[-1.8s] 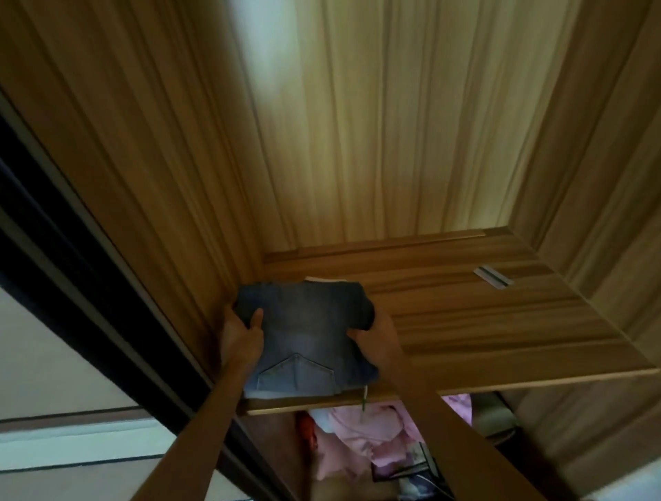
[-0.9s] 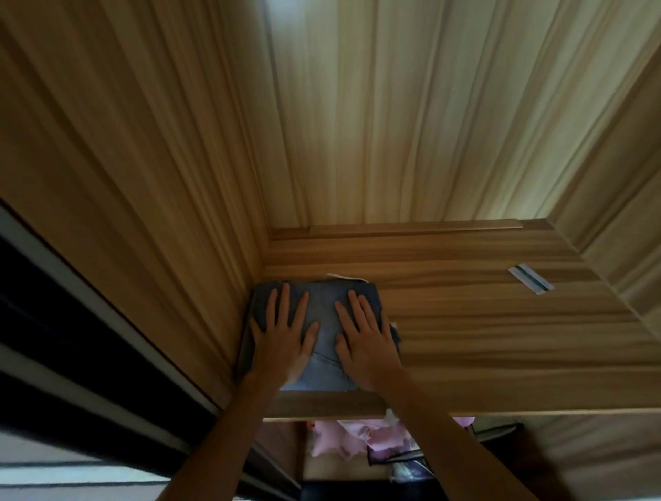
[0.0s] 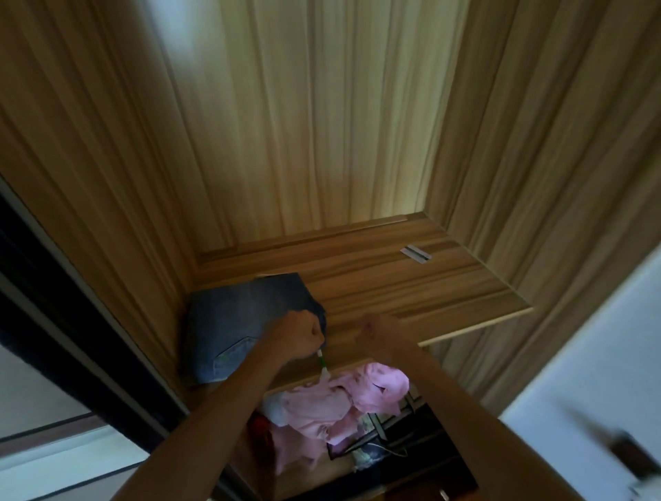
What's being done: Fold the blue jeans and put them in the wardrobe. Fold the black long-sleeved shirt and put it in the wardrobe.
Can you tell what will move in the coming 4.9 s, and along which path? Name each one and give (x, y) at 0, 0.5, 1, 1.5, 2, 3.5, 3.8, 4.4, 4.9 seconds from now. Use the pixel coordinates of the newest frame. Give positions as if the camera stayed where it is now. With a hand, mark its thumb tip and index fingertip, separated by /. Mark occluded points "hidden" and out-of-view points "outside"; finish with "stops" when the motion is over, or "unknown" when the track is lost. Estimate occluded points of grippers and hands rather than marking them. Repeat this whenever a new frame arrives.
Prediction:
left hand: (312, 338)/(307, 350) (353, 372)/(338, 381) outside unknown

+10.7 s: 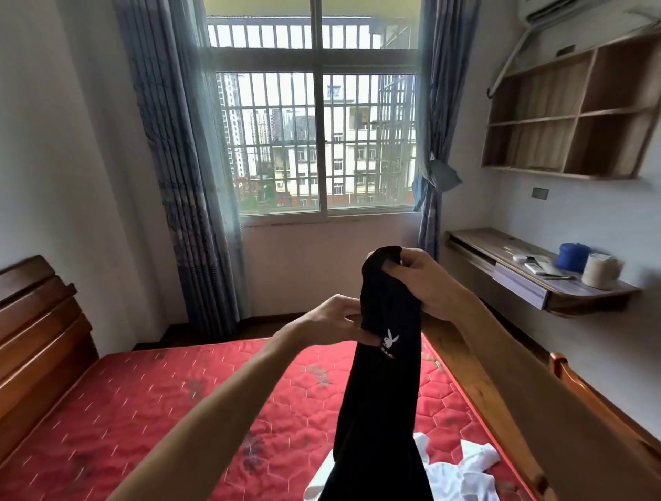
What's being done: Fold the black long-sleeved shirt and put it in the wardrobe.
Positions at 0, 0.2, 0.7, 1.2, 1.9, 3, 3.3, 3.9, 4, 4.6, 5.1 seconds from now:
black long-sleeved shirt: (384, 382) (390, 379) (379, 381) (357, 406) outside outside outside outside outside outside outside
left hand: (375, 342)/(385, 325) (370, 332)/(374, 323) (337, 360)/(333, 347) (255, 314)/(254, 314) outside outside outside outside outside outside outside
right hand: (378, 264)/(367, 264) (405, 258)/(394, 261) (399, 244)/(388, 245) (431, 279)/(429, 288) (408, 489)/outside (295, 497)/(292, 498) outside outside outside outside outside

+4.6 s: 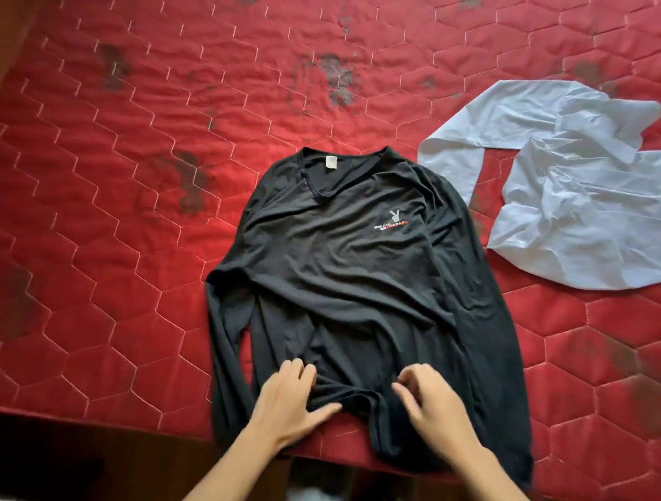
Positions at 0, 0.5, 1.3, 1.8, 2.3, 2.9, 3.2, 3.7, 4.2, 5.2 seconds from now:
black long-sleeved shirt: (356, 294) (354, 323) (343, 382) (345, 398) (334, 355) (326, 295) (318, 281) (282, 259) (294, 257) (318, 262)
left hand: (336, 412)/(308, 393) (239, 455)/(252, 433) outside outside (207, 427)/(211, 412) (201, 316)/(210, 278) (130, 291)/(144, 254) (98, 294)/(110, 259) (266, 227)/(258, 221) (230, 199)/(227, 191)
right hand: (392, 390)/(403, 388) (427, 469)/(428, 464) outside outside (372, 452)/(364, 449) (318, 244)/(326, 224) (301, 247)/(315, 242) (281, 204)/(266, 195) (302, 200)/(294, 192) (400, 196)/(384, 184)

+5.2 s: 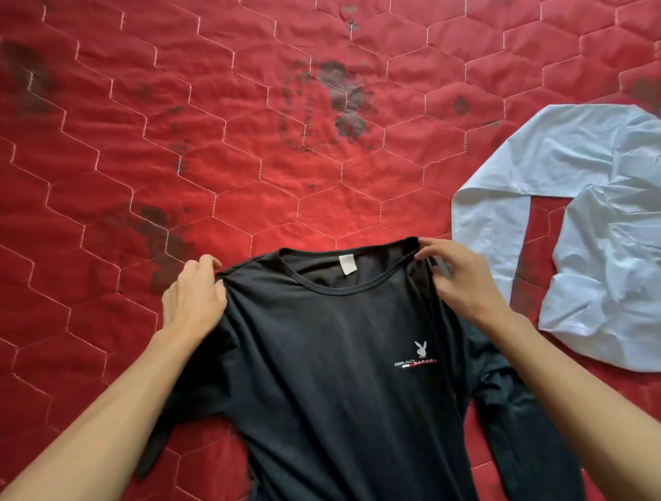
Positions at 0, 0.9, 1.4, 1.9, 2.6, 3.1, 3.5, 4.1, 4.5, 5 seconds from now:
black long-sleeved shirt: (346, 377) (368, 400) (458, 403) (488, 389) (548, 438) (490, 480) (366, 435) (350, 418) (355, 419) (350, 426)
left hand: (220, 281)/(214, 268) (480, 376)/(497, 368) (555, 399)/(573, 386) (587, 410)/(606, 401) outside (583, 393)/(601, 413) (302, 344)/(307, 346) (223, 378)/(235, 368) (205, 374)/(219, 365) (145, 432)/(107, 404)
right hand: (439, 274)/(418, 257) (537, 448)/(567, 453) outside outside outside (596, 487)/(571, 449) (437, 464)/(416, 431) (470, 405)/(499, 390) (491, 417)/(511, 395) (291, 424)/(293, 396)

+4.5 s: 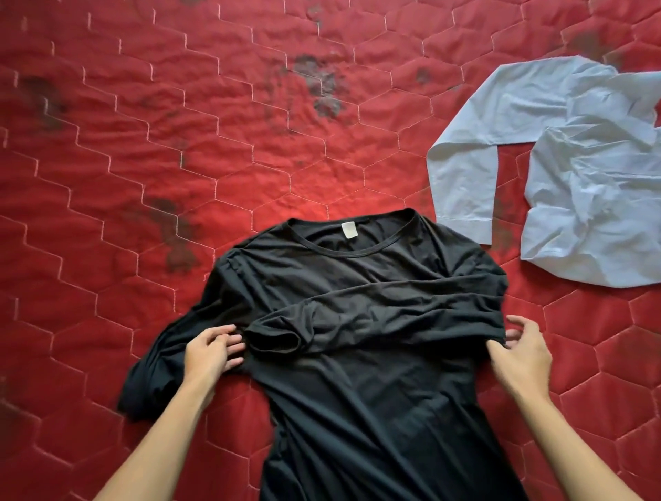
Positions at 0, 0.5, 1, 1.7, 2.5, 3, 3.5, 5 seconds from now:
black long-sleeved shirt: (362, 356) (368, 357) (290, 378) (280, 368) (329, 362) (372, 354) (370, 365) (386, 362)
left hand: (222, 337)/(234, 330) (173, 396)/(136, 375) (82, 409)/(93, 426) outside (193, 353)/(210, 347) (281, 403)/(258, 401) outside (201, 335)/(214, 329)
right hand: (486, 341)/(503, 320) (304, 365)/(303, 341) (130, 448)/(139, 402) (169, 430)/(161, 396) (306, 325)/(302, 322) (482, 318)/(491, 308) (467, 484)/(487, 494) (594, 330)/(554, 304)

